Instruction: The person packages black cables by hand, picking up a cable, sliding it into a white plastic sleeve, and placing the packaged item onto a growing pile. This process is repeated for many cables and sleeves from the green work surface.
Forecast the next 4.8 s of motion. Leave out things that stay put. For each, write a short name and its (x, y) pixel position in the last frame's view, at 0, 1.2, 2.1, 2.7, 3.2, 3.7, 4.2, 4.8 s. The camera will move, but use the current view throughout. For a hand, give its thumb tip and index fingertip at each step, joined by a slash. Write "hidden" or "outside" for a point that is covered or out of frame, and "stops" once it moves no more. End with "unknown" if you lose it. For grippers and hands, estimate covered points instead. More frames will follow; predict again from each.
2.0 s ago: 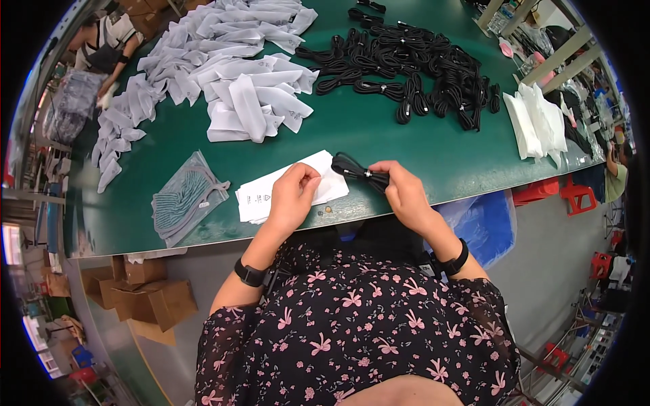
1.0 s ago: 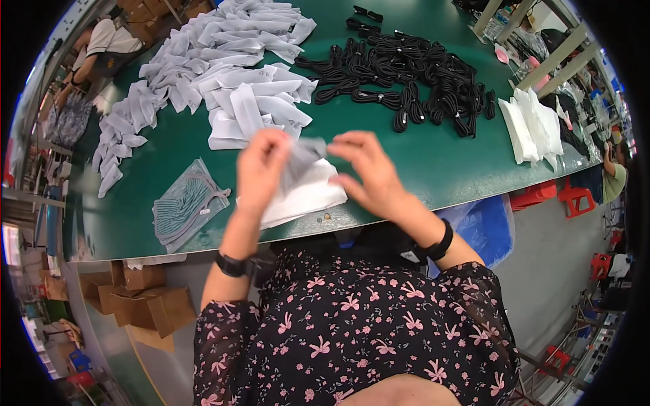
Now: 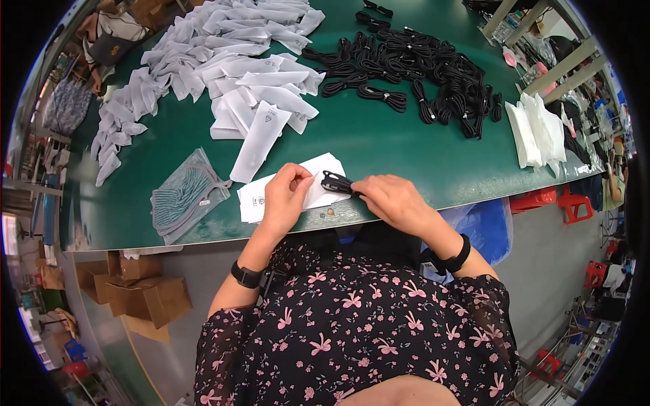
white plastic sleeve: (301, 187) (223, 143) hidden hidden hidden hidden hidden hidden
coiled black cable: hidden hidden hidden hidden hidden (356, 156) (346, 190) (321, 148)
white plastic sleeve: hidden (295, 187) (295, 187) (295, 187) (295, 187) (294, 188) (289, 184) (313, 167)
pile of sleeved cables: (259, 96) (259, 96) (255, 90) (234, 74) (225, 82) stops
left hand: (311, 181)/(306, 180) (198, 116)/(203, 119) (278, 155)/(256, 102) (254, 119)/(233, 82) (300, 164)/(295, 151) (321, 183)/(315, 180) (318, 184)/(315, 183) (304, 144)/(301, 142)
right hand: (366, 197)/(359, 186) (270, 158)/(253, 148) (288, 139)/(281, 91) (306, 59)/(308, 48) (370, 85)/(370, 72) (361, 162)/(364, 155) (354, 195)/(357, 190) (331, 170)/(334, 146)

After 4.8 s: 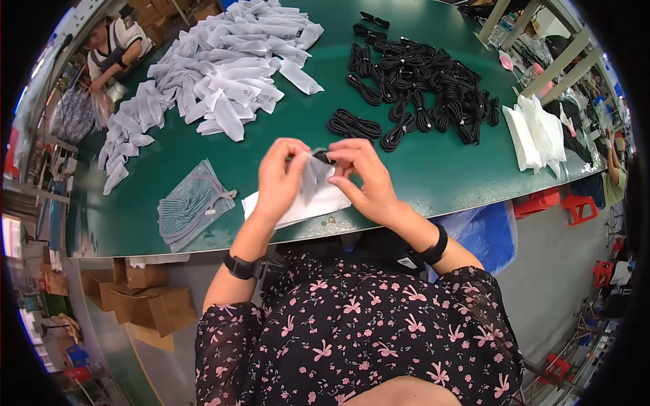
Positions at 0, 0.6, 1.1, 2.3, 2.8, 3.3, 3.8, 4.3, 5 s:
white plastic sleeve: (314, 177) (241, 112) (241, 112) hidden hidden hidden hidden hidden hidden
coiled black cable: (348, 129) (352, 149) (358, 190) hidden hidden hidden hidden hidden hidden
white plastic sleeve: (305, 206) (305, 206) (298, 197) (271, 131) (267, 116) (267, 116) (267, 116) (267, 116) hidden
coiled black cable: (359, 121) (359, 121) (359, 121) (359, 121) (345, 139) (348, 165) (357, 173) (340, 199) hidden
white plastic sleeve: hidden hidden hidden (296, 196) (296, 196) (296, 196) (296, 196) (295, 196) (290, 144)
left hand: (305, 155)/(302, 153) (325, 196)/(321, 188) (320, 191)/(315, 191) (244, 107)/(246, 103) (202, 204)/(194, 198) (205, 201)/(196, 199) (322, 192)/(318, 185) (319, 191)/(314, 189) (269, 122)/(268, 116)
right hand: (331, 179)/(333, 156) (367, 165)/(367, 151) (381, 204)/(379, 190) (352, 146)/(348, 123) (368, 146)/(365, 132) (362, 172)/(360, 153) (367, 179)/(366, 161) (360, 204)/(351, 187) (363, 158)/(363, 132)

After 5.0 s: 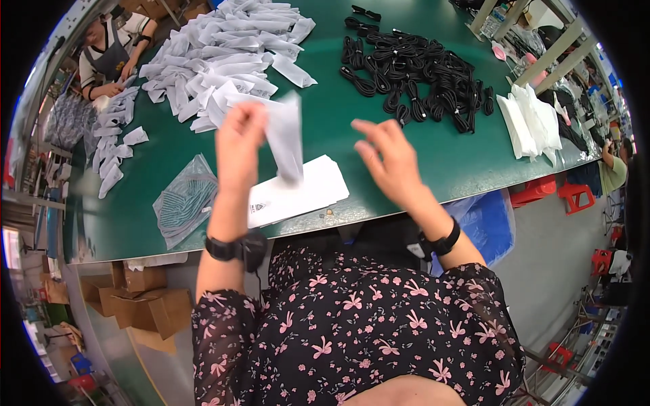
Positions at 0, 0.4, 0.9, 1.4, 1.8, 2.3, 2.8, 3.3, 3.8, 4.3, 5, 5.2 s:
white plastic sleeve: (285, 137) (263, 114) (263, 114) (263, 114) hidden hidden hidden hidden hidden hidden hidden hidden
coiled black cable: (401, 115) (395, 129) (340, 183) (342, 185) hidden hidden hidden hidden hidden hidden hidden hidden
white plastic sleeve: (300, 193) (300, 193) (294, 192) (317, 194) (275, 127) (277, 136) stops
coiled black cable: hidden (391, 97) (391, 97) (391, 97) (385, 110) (378, 123) (345, 181) (344, 181) hidden hidden hidden hidden
white plastic sleeve: hidden hidden hidden hidden (297, 191) (293, 191) (296, 191) (315, 188) (292, 142) (252, 107) stops
coiled black cable: hidden (415, 104) (415, 104) (415, 104) (415, 104) (415, 104) (415, 104) (415, 104) (415, 104) (406, 110) (349, 187) (355, 188)
left hand: (264, 115)/(262, 110) (319, 187)/(315, 177) (312, 183)/(310, 183) (322, 184)/(320, 182) (243, 104)/(250, 102) (323, 189)/(317, 183) (314, 185)/(310, 183) (318, 182)/(315, 179) (267, 119)/(270, 116) (326, 188)/(320, 181) (314, 183)/(311, 181) (313, 185)/(312, 183)
right hand: (360, 148)/(358, 123) (396, 144)/(400, 132) (363, 191)/(354, 175) (348, 189)/(337, 171) (361, 122)/(361, 95) (392, 132)/(392, 125) (372, 186)/(362, 174) (347, 186)/(337, 173) (350, 146)/(345, 124) (407, 126)/(412, 115) (377, 187)/(367, 175) (377, 187)/(367, 178)

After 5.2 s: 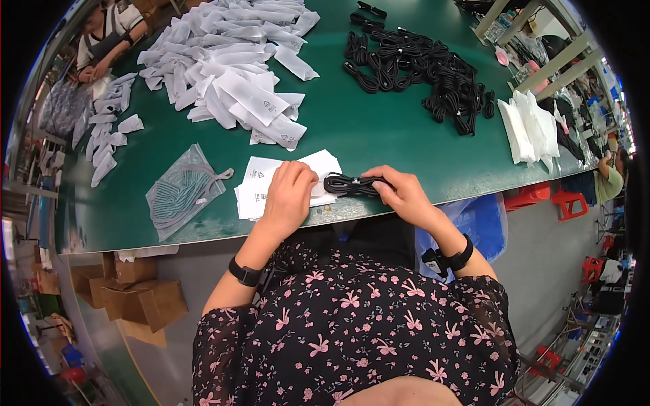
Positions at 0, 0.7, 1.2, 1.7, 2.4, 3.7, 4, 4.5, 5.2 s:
coiled black cable: (354, 185) (342, 182) (325, 165) (341, 139) hidden hidden hidden hidden hidden
white plastic sleeve: (286, 178) (297, 176) (310, 161) (336, 156) (277, 73) (277, 73) (277, 73) hidden hidden
coiled black cable: hidden hidden hidden (474, 119) (456, 122) (360, 187) (334, 175) hidden hidden
white plastic sleeve: hidden hidden hidden (296, 187) (296, 187) (294, 179) (319, 179) (277, 162) (219, 141)
coiled black cable: hidden hidden hidden hidden hidden (432, 123) (432, 123) (434, 115) (365, 171)
left hand: (311, 180)/(310, 177) (319, 179)/(316, 175) (311, 155)/(306, 152) (326, 118)/(334, 117) (308, 169)/(304, 159) (328, 187)/(327, 185) (320, 165)/(316, 165) (286, 136)/(281, 124) (321, 180)/(317, 178)
right hand: (376, 185)/(366, 175) (356, 181)/(350, 167) (336, 175)/(332, 162) (343, 144)/(341, 129) (451, 133)/(459, 120) (358, 194)/(354, 176) (344, 183)/(340, 162) (417, 130)/(426, 118) (375, 181)/(371, 164)

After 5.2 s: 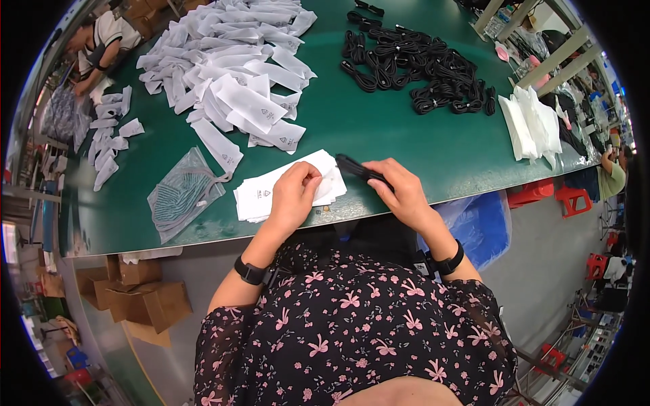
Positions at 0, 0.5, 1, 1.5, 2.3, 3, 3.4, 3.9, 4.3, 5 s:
coiled black cable: (362, 172) (363, 196) (330, 151) hidden hidden hidden hidden hidden hidden hidden
white plastic sleeve: (292, 186) (297, 184) (319, 163) (314, 131) (249, 105) (249, 105) (249, 105) hidden hidden hidden
coiled black cable: hidden hidden hidden (435, 101) (392, 134) (353, 191) (344, 169) hidden hidden hidden
white plastic sleeve: hidden hidden hidden (302, 186) (290, 186) (291, 181) (310, 175) (259, 120) (239, 139) (239, 139)
coiled black cable: hidden hidden hidden hidden (370, 115) (370, 115) (370, 115) (370, 115) (366, 124) (349, 187)
left hand: (319, 181)/(315, 179) (327, 189)/(327, 187) (314, 148)/(311, 148) (287, 99)/(292, 97) (319, 179)/(312, 176) (324, 183)/(321, 180) (310, 160)/(307, 159) (237, 89)/(240, 86) (324, 185)/(320, 178) (323, 182)/(320, 180)
right hand: (373, 180)/(369, 164) (361, 187)/(355, 186) (345, 171)/(341, 150) (353, 126)/(350, 106) (401, 146)/(403, 134) (354, 189)/(345, 175) (348, 177)/(335, 168) (370, 127)/(366, 111) (383, 133)/(381, 121) (359, 190)/(354, 176)

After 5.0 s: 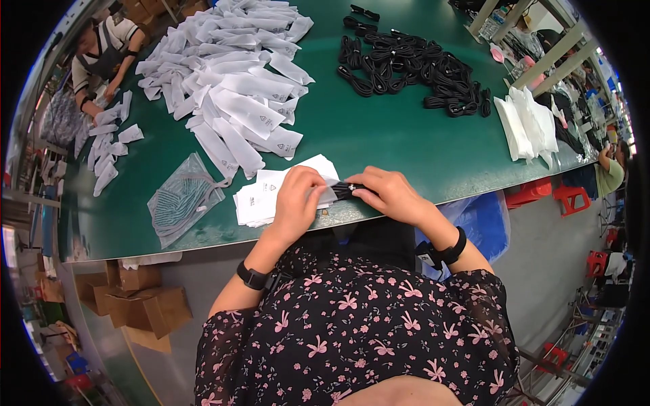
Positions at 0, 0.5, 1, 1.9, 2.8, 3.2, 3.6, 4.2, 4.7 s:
coiled black cable: (347, 190) (332, 164) hidden hidden hidden hidden hidden hidden hidden
white plastic sleeve: (290, 187) (317, 172) (315, 137) hidden hidden hidden hidden hidden hidden
coiled black cable: hidden hidden hidden hidden hidden (366, 138) (367, 156) (347, 187) (343, 180)
pile of sleeved cables: (237, 100) (237, 100) (237, 100) (224, 88) (214, 86) (211, 96) stops
left hand: (322, 186)/(319, 185) (316, 160)/(314, 162) (281, 106)/(290, 109) (250, 133)/(236, 96) (227, 126)/(216, 93) (304, 186)/(302, 175) (316, 190)/(312, 186) (316, 185)/(313, 183) (331, 186)/(327, 183)
right hand: (357, 194)/(352, 181) (345, 179)/(338, 156) (322, 127)/(317, 113) (250, 123)/(251, 85) (329, 108)/(321, 89) (371, 143)/(369, 123) (365, 158)/(361, 148) (349, 194)/(344, 173) (347, 178)/(354, 175)

